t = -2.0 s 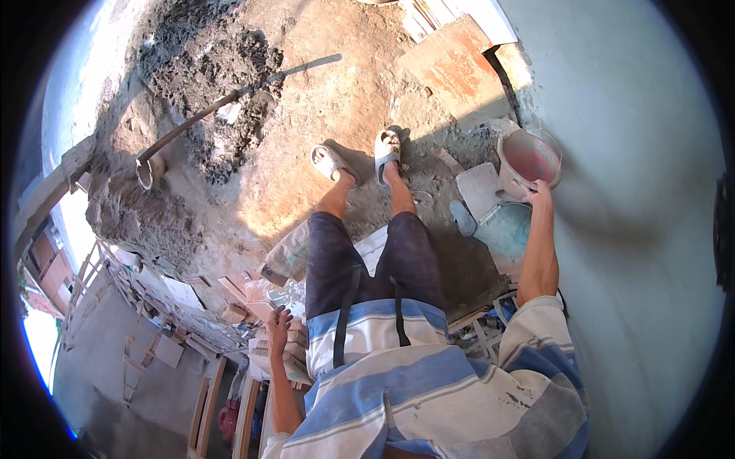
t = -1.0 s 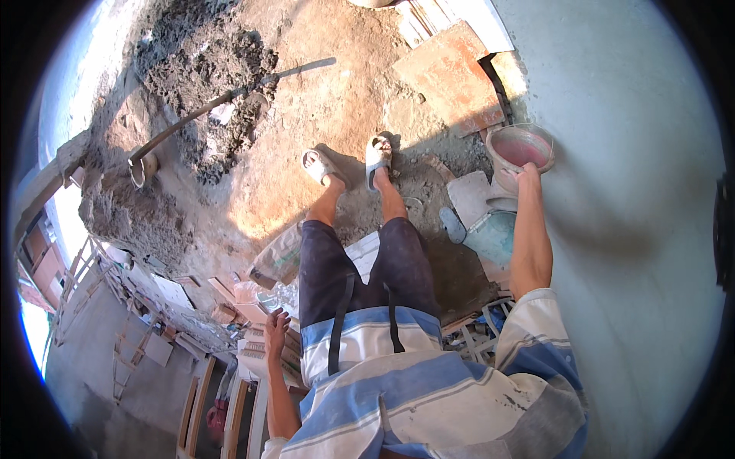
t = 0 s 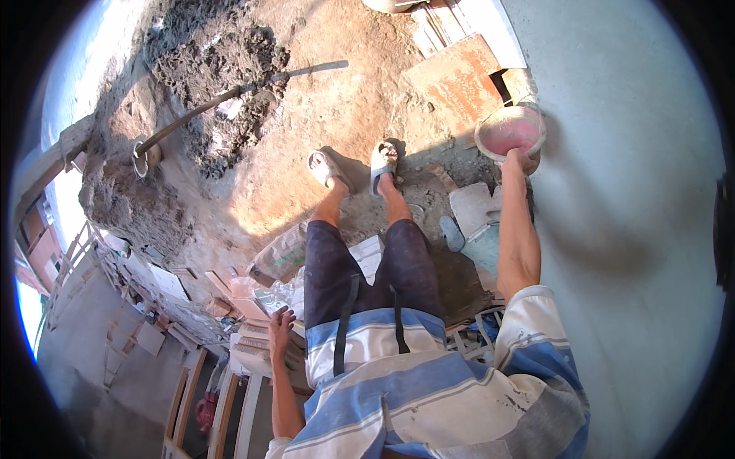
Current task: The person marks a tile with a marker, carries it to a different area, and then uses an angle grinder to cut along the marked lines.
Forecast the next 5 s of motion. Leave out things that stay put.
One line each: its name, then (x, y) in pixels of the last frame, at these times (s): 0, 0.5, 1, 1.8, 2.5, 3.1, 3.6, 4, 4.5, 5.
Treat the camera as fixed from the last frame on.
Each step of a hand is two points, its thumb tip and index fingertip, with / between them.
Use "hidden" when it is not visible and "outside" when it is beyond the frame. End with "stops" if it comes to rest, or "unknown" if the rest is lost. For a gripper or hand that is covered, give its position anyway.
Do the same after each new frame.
small pink cement-stained bucket: (510, 134) (522, 165) (550, 200) hidden hidden hidden (476, 185) (498, 151) (505, 166) (505, 165)
left hand: (287, 314)/(286, 308) (282, 305)/(283, 299) (224, 271)/(228, 265) (253, 242)/(258, 239) (292, 247)/(297, 247) (240, 259)/(244, 255) (224, 292)/(225, 285) (219, 280)/(220, 271) (245, 290)/(243, 281) (242, 292)/(242, 284)
right hand: (517, 153)/(532, 154) (527, 185)/(532, 187) (548, 213)/(554, 225) unknown

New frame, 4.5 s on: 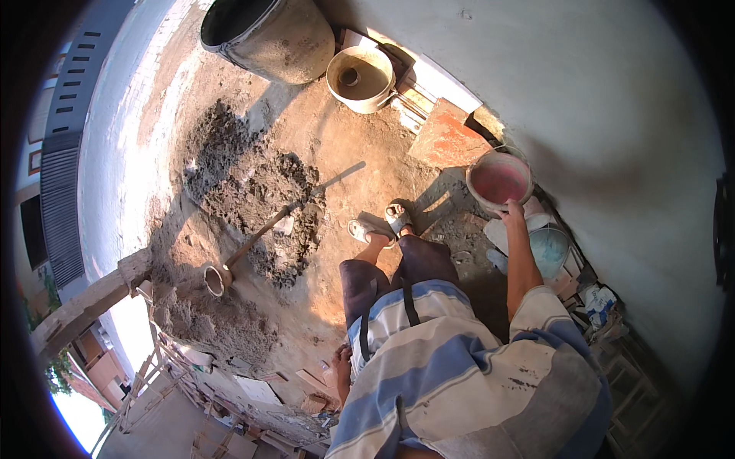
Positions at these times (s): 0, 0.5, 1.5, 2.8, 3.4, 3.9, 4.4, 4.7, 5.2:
small pink cement-stained bucket: (500, 181) (499, 181) (544, 209) (343, 72) (196, 56) hidden hidden hidden hidden
left hand: (346, 348)/(342, 344) (344, 349)/(342, 346) (332, 336)/(330, 331) (368, 339)/(366, 334) (393, 348)/(407, 339) (376, 366)/(386, 362) (358, 380)/(363, 376) (321, 393)/(321, 390) (297, 418)/(300, 415)
right hand: (505, 200)/(508, 197) (509, 197)/(516, 192) (546, 223)/(554, 224) (368, 85)/(370, 85) (332, 178)/(332, 162) (313, 274)/(313, 264) (261, 347)/(263, 347) (215, 379)/(214, 377) (223, 383)/(223, 381)

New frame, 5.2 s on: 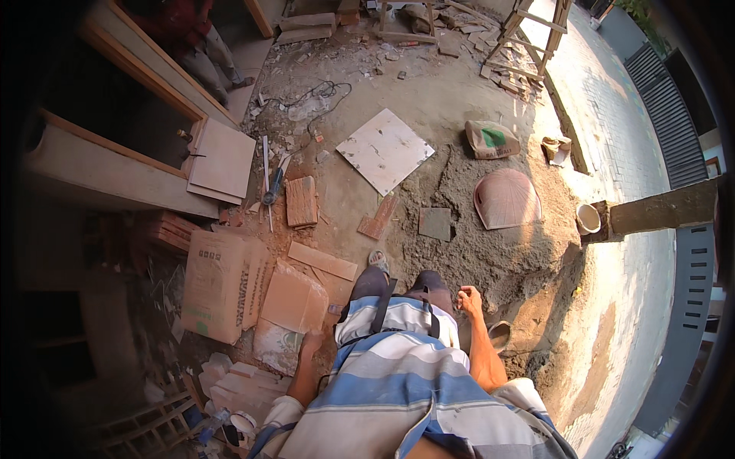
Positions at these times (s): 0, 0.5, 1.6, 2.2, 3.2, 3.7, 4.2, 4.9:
left hand: (324, 336)/(322, 332) (332, 183)/(329, 181) (382, 82)/(383, 86) (391, 61)/(393, 66) (402, 87)/(404, 90) (434, 141)/(435, 142) (446, 153)/(445, 151) (439, 156)/(438, 155)
right hand: (460, 295)/(462, 291) (483, 272)/(483, 276) (441, 52)/(447, 55) (345, 15)/(341, 14) (310, 102)/(310, 103) (327, 147)/(325, 149) (330, 153)/(327, 154) (327, 154)/(324, 156)

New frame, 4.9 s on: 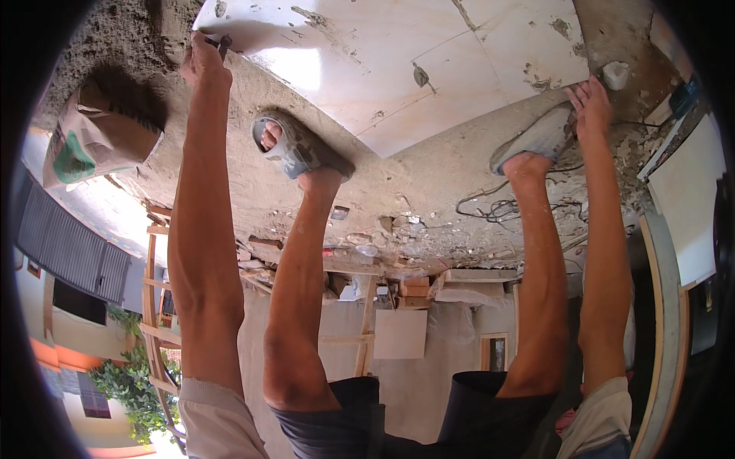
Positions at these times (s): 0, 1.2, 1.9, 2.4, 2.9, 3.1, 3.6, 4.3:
large white marked tile: (390, 48) (599, 1) hidden hidden hidden hidden hidden hidden
right hand: (591, 79)/(587, 76) (671, 152)/(658, 139) unknown

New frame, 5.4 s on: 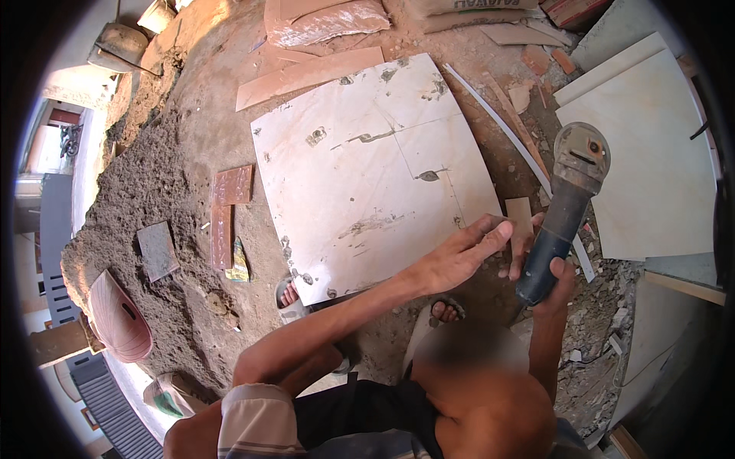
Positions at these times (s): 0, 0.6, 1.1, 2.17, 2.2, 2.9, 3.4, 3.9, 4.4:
blue angle grinder: (564, 209) (538, 235) (437, 221) (406, 191) stops
left hand: (504, 227)/(509, 241) (517, 229)/(531, 257) (399, 213)/(459, 224) (402, 177)/(388, 183) stops
right hand: (563, 256)/(538, 218) (542, 296)/(502, 266) (439, 283)/(422, 256) (399, 236)/(413, 212) stops

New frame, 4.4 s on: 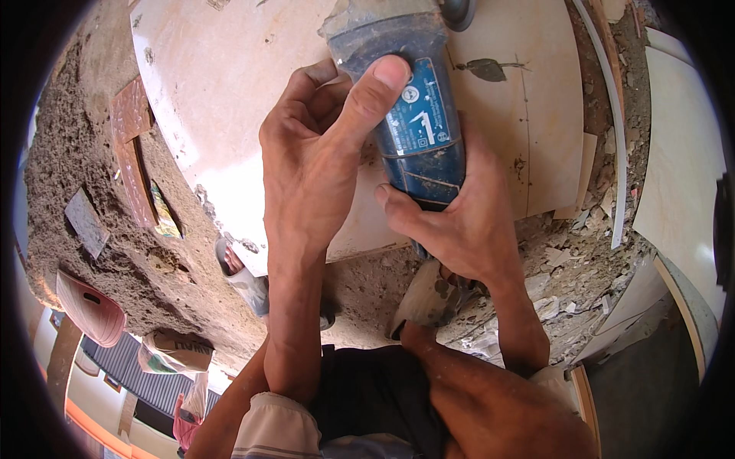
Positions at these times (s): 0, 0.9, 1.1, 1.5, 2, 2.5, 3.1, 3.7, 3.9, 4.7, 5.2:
blue angle grinder: (404, 81) (405, 87) (406, 90) (409, 99) (414, 108) (420, 123) (425, 137) (427, 147) (430, 150) (419, 116) (418, 93)
left hand: (410, 73)/(364, 74) (412, 79)/(369, 81) (415, 83)/(371, 85) (420, 93)/(371, 96) (425, 107)/(370, 104) (438, 122)/(373, 117) (446, 139)/(377, 132) (445, 156)/(379, 138) (446, 156)/(385, 138) (425, 121)/(380, 125) (421, 97)/(380, 104)
right hand: (388, 193)/(422, 136) (391, 198)/(422, 141) (392, 201)/(423, 144) (395, 209)/(426, 151) (397, 217)/(427, 159) (401, 231)/(430, 171) (407, 242)/(435, 189) (411, 253)/(438, 193) (410, 255)/(437, 192) (405, 235)/(433, 168) (401, 220)/(433, 153)

